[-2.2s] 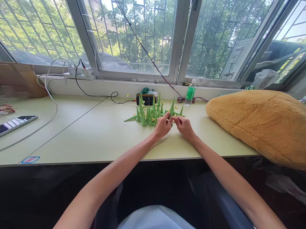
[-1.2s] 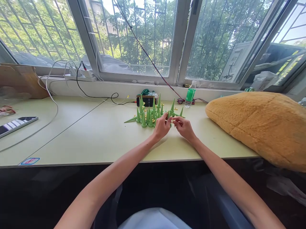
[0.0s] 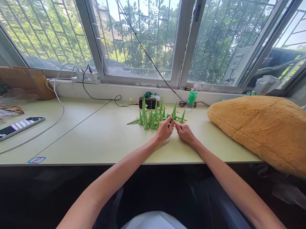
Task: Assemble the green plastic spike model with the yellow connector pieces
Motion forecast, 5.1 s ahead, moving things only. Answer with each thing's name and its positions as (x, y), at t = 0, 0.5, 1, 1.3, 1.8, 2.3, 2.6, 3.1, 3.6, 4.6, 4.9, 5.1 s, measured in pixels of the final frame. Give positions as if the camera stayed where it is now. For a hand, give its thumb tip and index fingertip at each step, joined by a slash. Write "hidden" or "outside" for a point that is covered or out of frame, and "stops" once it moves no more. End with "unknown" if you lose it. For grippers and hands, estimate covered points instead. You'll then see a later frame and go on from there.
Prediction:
right hand: (175, 123)/(179, 131) (174, 125)/(174, 127) (176, 123)/(179, 132) (176, 123)/(178, 131) (174, 126)/(173, 124) (174, 126)/(174, 129) (175, 125)/(176, 132) (173, 126)/(174, 125) (174, 125)/(175, 127) (177, 122)/(179, 130) (176, 123)/(181, 132) (176, 124)/(182, 132)

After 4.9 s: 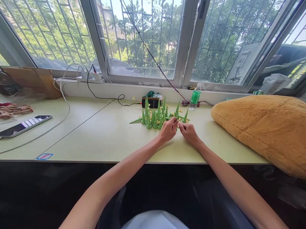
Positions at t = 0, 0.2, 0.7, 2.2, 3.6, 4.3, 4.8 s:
left hand: (178, 122)/(177, 126) (179, 124)/(178, 127) (175, 117)/(173, 122) (179, 123)/(178, 124) (181, 124)/(180, 123) (181, 122)/(180, 118) (180, 122)/(177, 118)
right hand: (179, 123)/(184, 131) (179, 124)/(185, 132) (176, 125)/(177, 126) (180, 122)/(182, 130) (181, 120)/(185, 130) (181, 120)/(181, 124) (180, 122)/(182, 130)

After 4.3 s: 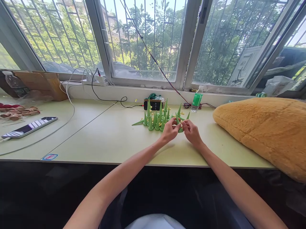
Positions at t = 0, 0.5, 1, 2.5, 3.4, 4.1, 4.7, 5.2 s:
green plastic spike: (180, 128) (179, 128) (180, 125) (181, 126) (177, 126) (179, 126) (182, 121) (182, 124)
left hand: (182, 124)/(181, 121) (181, 124)/(179, 120) (181, 127)/(183, 121) (182, 130)/(184, 126) (179, 122)/(176, 118) (180, 127)/(181, 119) (182, 124)/(182, 124) (181, 120)/(181, 133)
right hand: (183, 123)/(182, 126) (182, 124)/(184, 132) (183, 122)/(185, 132) (181, 124)/(186, 136) (181, 124)/(180, 126) (182, 124)/(184, 132) (186, 121)/(187, 129) (186, 123)/(186, 129)

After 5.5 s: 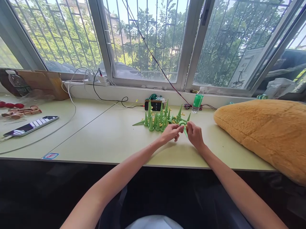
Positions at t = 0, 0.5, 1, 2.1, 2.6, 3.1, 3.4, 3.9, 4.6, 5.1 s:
left hand: (186, 126)/(182, 133) (184, 128)/(182, 130) (178, 119)/(180, 133) (183, 131)/(183, 128) (182, 121)/(181, 130) (185, 126)/(182, 133) (186, 130)/(181, 131) (182, 123)/(181, 127) (185, 128)/(185, 132) (184, 133)/(186, 127)

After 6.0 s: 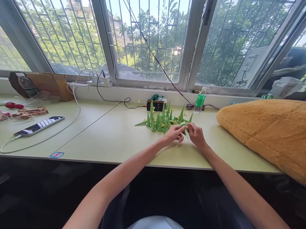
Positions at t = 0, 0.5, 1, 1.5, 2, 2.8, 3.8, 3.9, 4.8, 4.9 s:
green plastic spike: (185, 130) (185, 132) (184, 131) (184, 141) (185, 144) (183, 138) (183, 138) (183, 138) (181, 134) (181, 133)
yellow connector piece: (187, 127) (187, 128) (186, 128) (187, 139) hidden hidden hidden hidden hidden hidden
yellow connector piece: hidden hidden hidden hidden hidden (185, 121) (184, 128) (185, 129) (188, 126) (188, 126)
left hand: (188, 126)/(185, 133) (189, 128)/(186, 131) (188, 129)/(184, 132) (186, 138)/(185, 136) (186, 139)/(185, 138) (188, 142)/(187, 146) (185, 137)/(185, 131) (185, 137)/(184, 133) (182, 131)/(183, 126) (181, 130)/(183, 126)
right hand: (188, 124)/(189, 131) (188, 123)/(190, 133) (188, 123)/(189, 133) (189, 122)/(191, 130) (178, 127)/(177, 129) (188, 123)/(186, 125) (185, 129)/(185, 129) (186, 130)/(186, 130) (190, 124)/(189, 127) (189, 124)/(189, 128)

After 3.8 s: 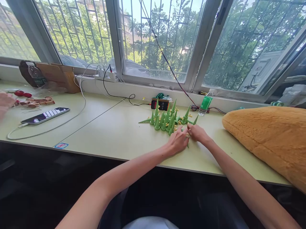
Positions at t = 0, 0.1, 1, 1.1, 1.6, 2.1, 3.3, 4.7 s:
green plastic spike: (187, 139) (187, 139) (185, 134) (185, 134) (186, 135) (186, 134) stops
left hand: (189, 138)/(189, 132) (189, 138)/(188, 134) (186, 132)/(188, 127) (186, 131)/(187, 126) (186, 130)/(187, 125) (186, 130)/(187, 125) (186, 129)/(189, 125) (186, 131)/(190, 127)
right hand: (188, 130)/(188, 130) (189, 131)/(189, 131) (195, 126)/(193, 128) (194, 126)/(193, 129) (193, 126)/(193, 129) (193, 126)/(193, 129) (190, 127)/(190, 127) (190, 127)/(191, 132)

